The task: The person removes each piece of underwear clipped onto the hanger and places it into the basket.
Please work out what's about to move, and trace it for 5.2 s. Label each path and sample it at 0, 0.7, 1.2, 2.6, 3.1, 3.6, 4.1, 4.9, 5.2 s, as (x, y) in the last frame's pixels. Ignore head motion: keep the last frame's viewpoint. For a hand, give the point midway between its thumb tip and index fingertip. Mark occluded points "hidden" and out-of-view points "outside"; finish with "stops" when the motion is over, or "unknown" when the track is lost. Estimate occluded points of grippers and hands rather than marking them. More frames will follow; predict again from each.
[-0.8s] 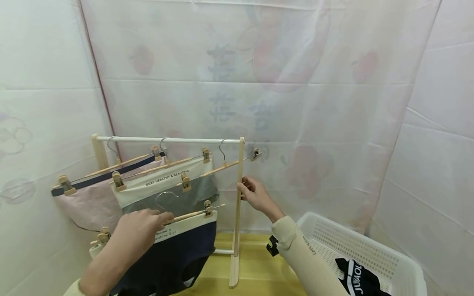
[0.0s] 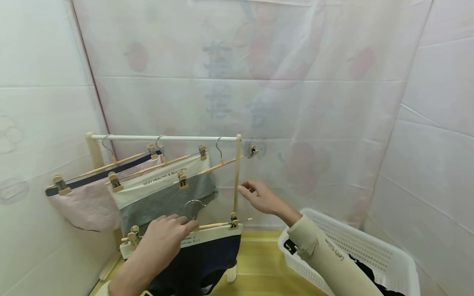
wooden clip hanger: (190, 229) (215, 229) (227, 232) (238, 233) (239, 232) (241, 231) (243, 232) (249, 235) (250, 236)
navy underwear with cream waistband: (196, 260) (219, 263) (231, 264) (241, 262) (243, 260) (242, 266) (240, 270) (242, 275) (241, 275)
left hand: (189, 232) (217, 234) (228, 236) (241, 239) (243, 238) (247, 238) (246, 239) (251, 242) (250, 243)
right hand: (240, 190) (258, 233) (273, 238) (281, 242) (282, 240) (285, 239) (281, 229) (254, 242) (251, 244)

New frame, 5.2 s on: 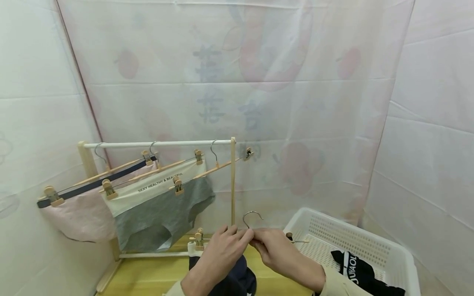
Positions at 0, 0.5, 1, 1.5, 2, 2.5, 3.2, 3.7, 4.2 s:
wooden clip hanger: (248, 238) (255, 235) (259, 233) (259, 234) (259, 230) (257, 229) (256, 230) (246, 236) (239, 237)
navy underwear with cream waistband: (237, 279) (231, 275) (224, 274) (225, 276) (229, 292) stops
left hand: (248, 246) (238, 230) (219, 228) (217, 230) (215, 226) (221, 222) (228, 227) (251, 240) (243, 243)
right hand: (249, 247) (258, 241) (261, 239) (262, 240) (262, 235) (260, 235) (260, 235) (258, 238) (251, 240)

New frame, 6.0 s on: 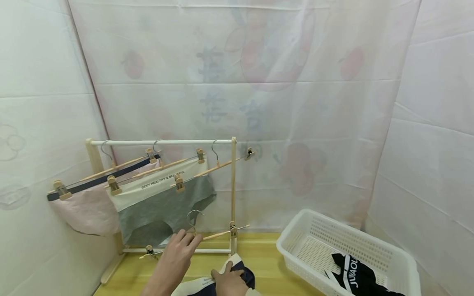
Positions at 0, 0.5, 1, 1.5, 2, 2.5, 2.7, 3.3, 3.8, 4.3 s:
wooden clip hanger: (195, 240) (193, 241) (193, 240) (193, 239) (196, 241) (194, 245) (192, 245) (190, 241) (180, 244) hidden
navy underwear with cream waistband: hidden (222, 286) (247, 279) (288, 237) (320, 229) (315, 245) (311, 246) (312, 250) stops
left hand: (195, 247) (195, 246) (193, 244) (194, 245) (197, 246) (195, 249) (194, 249) (189, 249) (180, 249) unknown

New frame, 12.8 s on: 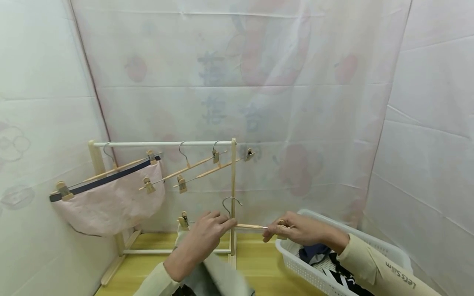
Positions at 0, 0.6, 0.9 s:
right hand: (272, 237) (271, 208) (261, 210)

